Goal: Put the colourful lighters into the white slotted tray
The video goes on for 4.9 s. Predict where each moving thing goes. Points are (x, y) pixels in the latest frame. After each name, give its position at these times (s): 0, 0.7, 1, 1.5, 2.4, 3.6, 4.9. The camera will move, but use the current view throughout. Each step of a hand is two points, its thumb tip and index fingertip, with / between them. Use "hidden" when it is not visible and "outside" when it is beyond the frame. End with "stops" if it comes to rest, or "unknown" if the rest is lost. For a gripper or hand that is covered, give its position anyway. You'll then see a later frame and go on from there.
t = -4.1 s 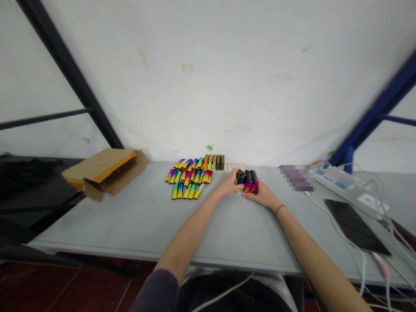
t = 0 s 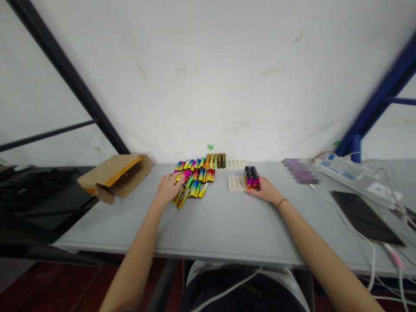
bunch of blue-green rainbow lighters: (182, 195) (181, 191) (182, 189) (183, 191) (186, 190) (184, 186) (184, 186)
bunch of pink rainbow lighters: (249, 179) (249, 179) (249, 179) (249, 179) (249, 179) (246, 175) (198, 159)
left hand: (182, 180)/(181, 175) (194, 195)/(195, 182) (199, 193)/(198, 180) (184, 196)/(180, 184) (199, 195)/(197, 182) (249, 182)/(246, 173) (202, 158)/(196, 158)

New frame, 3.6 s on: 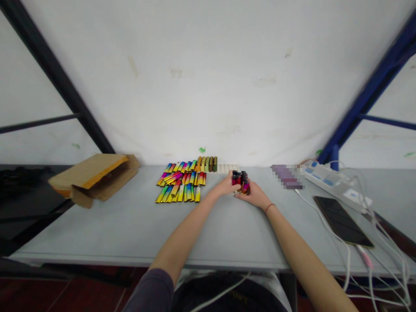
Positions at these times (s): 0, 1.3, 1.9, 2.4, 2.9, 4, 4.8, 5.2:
white slotted tray: (237, 191) (233, 189) (233, 189) (233, 189) (233, 189) (231, 186) stops
bunch of pink rainbow lighters: (237, 179) (188, 162) (180, 166) (178, 167) stops
bunch of magenta-gold lighters: (246, 185) (246, 185) (246, 185) (246, 185) (246, 185) (242, 181) (240, 179) (234, 176)
left hand: (239, 187)/(237, 177) (193, 161)/(186, 160) (186, 159)/(179, 162) unknown

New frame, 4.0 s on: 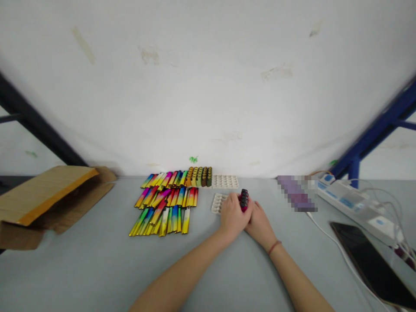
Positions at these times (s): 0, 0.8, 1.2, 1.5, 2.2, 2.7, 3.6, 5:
white slotted tray: (229, 205) (227, 202) (227, 202) (229, 205) (229, 206) (231, 205) (241, 205) (251, 182)
bunch of magenta-gold lighters: (243, 203) (241, 200) (233, 197) (183, 191) (165, 194) stops
magenta-gold lighter: hidden (243, 195) (243, 195) (243, 195) (243, 195) (243, 195) (208, 191) (205, 192)
left hand: (250, 201)/(243, 198) (244, 197)/(241, 197) (240, 194)/(236, 197) (191, 184)/(188, 188) (174, 186)/(170, 182) (224, 195)/(226, 188) (209, 194)/(206, 203) (218, 207)/(216, 199)
right hand: (240, 217)/(236, 198) (238, 215)/(239, 196) (234, 215)/(241, 195) (232, 215)/(240, 196) (233, 215)/(240, 197) (233, 214)/(241, 196) (244, 214)/(253, 195) (259, 188)/(256, 185)

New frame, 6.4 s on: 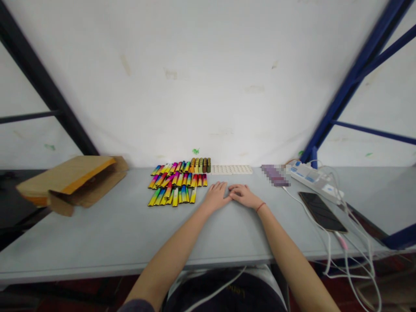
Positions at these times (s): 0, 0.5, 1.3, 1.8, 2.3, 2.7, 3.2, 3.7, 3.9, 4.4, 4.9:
white slotted tray: (241, 169) (241, 169) (241, 170) (247, 182) (240, 183) (240, 185) (239, 186) (238, 186) (238, 186) (237, 187) (233, 192)
red-gold lighter: hidden hidden hidden hidden hidden hidden (203, 173) (206, 177) (205, 179) (204, 181) (211, 177)
left hand: (231, 196)/(228, 184) (232, 195)/(228, 188) (226, 191)/(226, 194) (229, 196)/(230, 198) (195, 176)/(195, 177) (197, 180)/(195, 179) (205, 174)/(205, 172) (203, 166)/(209, 179) (202, 170)/(206, 181) (201, 173)/(205, 182) (214, 172)/(216, 177)
right hand: (230, 195)/(228, 198) (229, 192)/(236, 200) (244, 177)/(244, 171) (247, 192)/(249, 189) (237, 189)/(240, 181) (237, 192)/(239, 183) (238, 192)/(237, 183) (237, 192)/(237, 183) (237, 192)/(237, 184) (238, 196)/(240, 179) (237, 203)/(238, 186)

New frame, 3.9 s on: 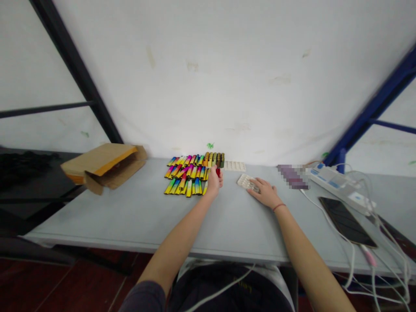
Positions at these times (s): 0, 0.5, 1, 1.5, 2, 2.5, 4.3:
white slotted tray: (250, 183) (249, 184) (245, 189) (245, 190) (246, 190) (242, 189) (242, 189)
magenta-gold lighter: (217, 174) (217, 174) (217, 174) (217, 174) (217, 174) (218, 172) (226, 172)
red-gold lighter: (218, 173) (217, 175) (224, 172) (250, 177) stops
left hand: (216, 164)/(218, 175) (214, 167)/(217, 176) (228, 166)/(229, 172) (251, 179)/(252, 176) (252, 179)/(251, 175) (219, 172)/(216, 171) (224, 164)/(227, 173)
right hand: (249, 189)/(249, 181) (250, 194)/(253, 176) (249, 200)/(250, 183) stops

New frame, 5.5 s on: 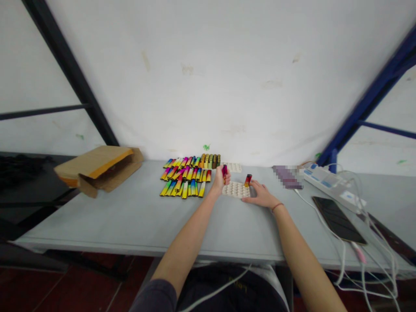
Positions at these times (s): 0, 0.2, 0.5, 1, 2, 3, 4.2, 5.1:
magenta-gold lighter: (225, 173) (226, 174) (226, 174) (229, 173) (246, 182) stops
red-gold lighter: (209, 175) (209, 175) (209, 175) (209, 175) (209, 175) (209, 175) (221, 172) hidden
left hand: (223, 162)/(226, 173) (225, 162)/(228, 173) (226, 164)/(227, 174) (228, 161)/(230, 172) (248, 184)/(249, 182) (235, 177)/(235, 170) (216, 160)/(221, 167) unknown

